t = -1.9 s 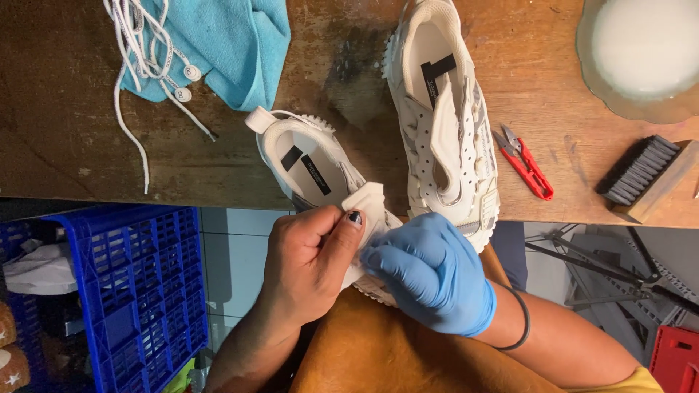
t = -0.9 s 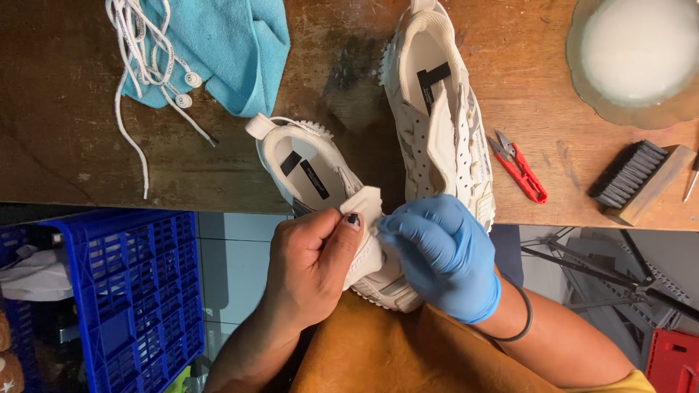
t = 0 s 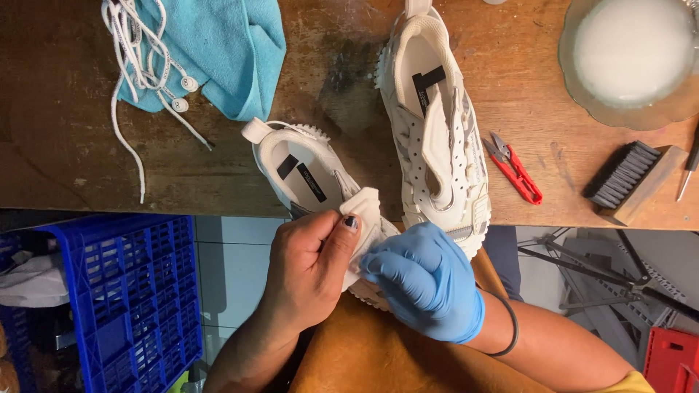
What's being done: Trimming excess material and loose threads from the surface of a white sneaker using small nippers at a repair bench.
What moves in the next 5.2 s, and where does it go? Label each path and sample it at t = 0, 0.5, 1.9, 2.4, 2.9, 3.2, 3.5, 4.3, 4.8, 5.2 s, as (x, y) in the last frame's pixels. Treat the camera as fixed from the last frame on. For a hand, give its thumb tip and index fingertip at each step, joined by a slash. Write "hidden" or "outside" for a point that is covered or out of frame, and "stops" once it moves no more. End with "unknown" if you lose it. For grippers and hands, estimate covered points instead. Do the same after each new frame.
small white cotton wad: (370, 243) (370, 245) hidden hidden (377, 228) (376, 228) hidden hidden hidden hidden
left hand: (352, 222)/(327, 258) (351, 226)/(332, 256) (355, 219)/(340, 249) (352, 218)/(340, 248) (353, 218)/(339, 249) (353, 217)/(338, 249) (352, 216)/(340, 247) (353, 218)/(339, 251) (353, 219)/(337, 252) (352, 216)/(331, 250)
right hand: (383, 263)/(377, 255) (381, 248)/(385, 238) (389, 240)/(384, 228) (385, 240)/(385, 223) (391, 236)/(392, 222) (386, 239)/(388, 225) (382, 243)/(384, 230) (374, 263)/(367, 249) (381, 256)/(378, 242) (374, 264)/(367, 253)

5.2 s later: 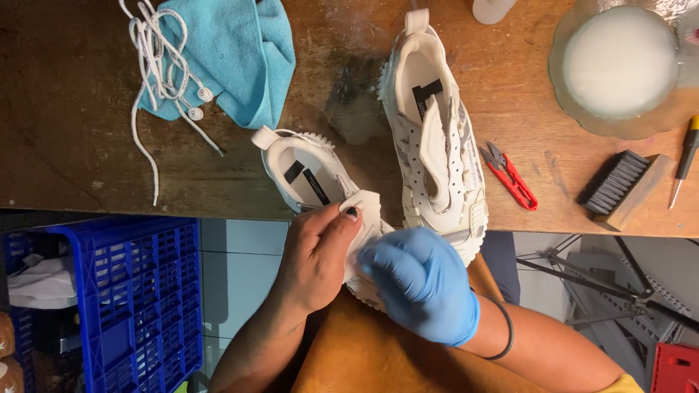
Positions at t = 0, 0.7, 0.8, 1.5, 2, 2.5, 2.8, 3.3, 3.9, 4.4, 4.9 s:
red thread nippers: (509, 177) (509, 177) (509, 177) (509, 177) (509, 177) (509, 177) (509, 177) (509, 177) (553, 165) (412, 255) (395, 234)
small white cotton wad: hidden (418, 233) (443, 236) (678, 198) outside outside outside hidden hidden hidden hidden
left hand: (354, 214)/(334, 246) (354, 215)/(326, 245) (350, 217)/(330, 247) (339, 224)/(324, 241) (317, 236)/(320, 219) (315, 267)/(307, 220) (335, 252)/(322, 204) (340, 240)/(348, 211) (340, 234)/(349, 236) (339, 240)/(344, 239) (345, 234)/(363, 223)
right hand: (374, 261)/(368, 249) (422, 234)/(418, 229) (448, 237)/(446, 241) outside (658, 165)/(693, 189) outside outside (533, 197)/(536, 180) (556, 180)/(558, 148) (421, 257)/(415, 238) (408, 224)/(391, 218)

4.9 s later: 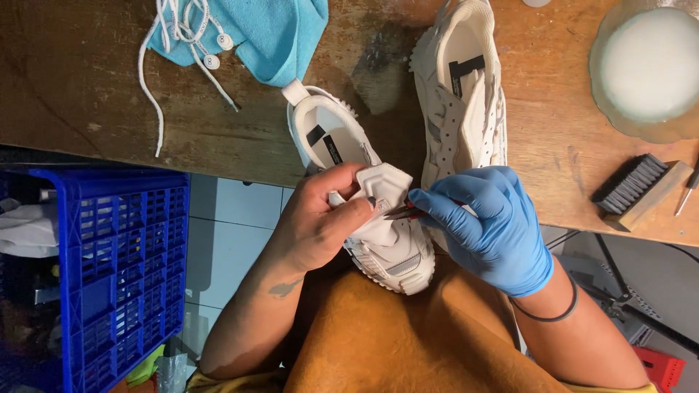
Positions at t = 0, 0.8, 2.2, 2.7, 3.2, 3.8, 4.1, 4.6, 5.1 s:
red thread nippers: (415, 210) (411, 212) (467, 220) (420, 255) (463, 224) (455, 227) (438, 226) (414, 227) (412, 218)
left hand: (367, 203)/(385, 195) (369, 199)/(388, 189) (375, 210)/(392, 195) (376, 210)/(392, 198) (366, 204)/(379, 197) (336, 203)/(352, 175) (340, 210)/(357, 190) (370, 208)/(372, 197) (371, 208)/(376, 197)
right hand: (428, 201)/(415, 192) (431, 204)/(417, 200) (449, 231)/(454, 197) (396, 240)/(405, 214) (442, 229)/(451, 189) (440, 246)/(446, 195) (436, 238)/(433, 200) (417, 235)/(422, 202) (411, 229)/(416, 201)

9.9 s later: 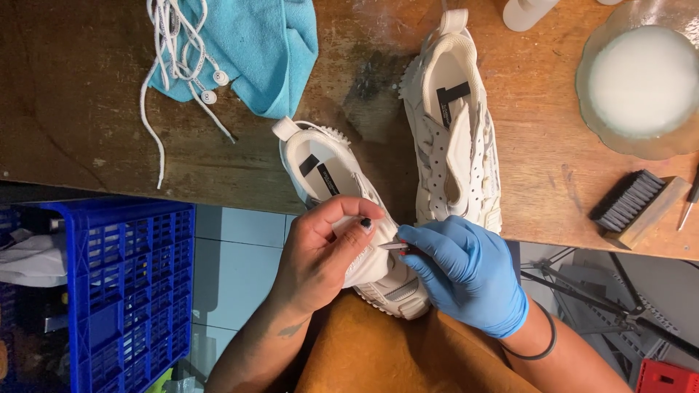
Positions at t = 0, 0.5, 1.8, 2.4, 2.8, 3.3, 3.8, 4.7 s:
white sneaker: (353, 221) (353, 221) (353, 220) (349, 218) (349, 218) (349, 218) (349, 218) (338, 219)
red thread nippers: (406, 247) (406, 247) (436, 232) (544, 231) (592, 229) (683, 264) (696, 248) outside
left hand: (369, 228)/(381, 221) (369, 226)/(382, 219) (339, 216)/(374, 194) (291, 243)/(288, 202) outside (277, 372)/outside (242, 270)/(224, 247) (335, 282)/(321, 243)
right hand: (412, 253)/(404, 230) (407, 253)/(402, 231) (411, 242)/(415, 204) (498, 225)/(504, 204) (553, 235)/(561, 209) (642, 261)/(649, 257) unknown

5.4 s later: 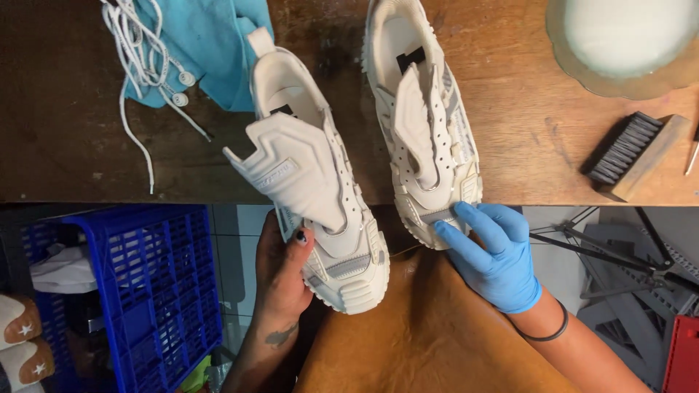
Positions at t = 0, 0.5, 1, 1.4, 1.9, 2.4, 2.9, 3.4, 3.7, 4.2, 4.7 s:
white sneaker: (319, 183) (319, 193) (302, 204) (316, 196) (300, 198) (279, 216) (244, 225) (266, 209) (276, 199) (287, 186) (297, 186)
left hand: (306, 234)/(306, 198) (306, 239)/(314, 195) (286, 260)/(286, 208) (276, 247)/(272, 217) (290, 285)/(273, 238) (313, 326)/(278, 250) (349, 355)/(264, 279) (331, 334)/(274, 243) (332, 318)/(283, 233) (348, 329)/(295, 255) (304, 278)/(295, 210)
right hand: (450, 230)/(440, 226) (448, 231)/(440, 222) (453, 227)/(442, 222) (461, 225)/(444, 222) (461, 225)/(442, 222) (403, 362)/(404, 256) (389, 319)/(365, 212) (384, 304)/(374, 206) (383, 299)/(384, 199) (392, 301)/(390, 204) (401, 280)/(400, 203)

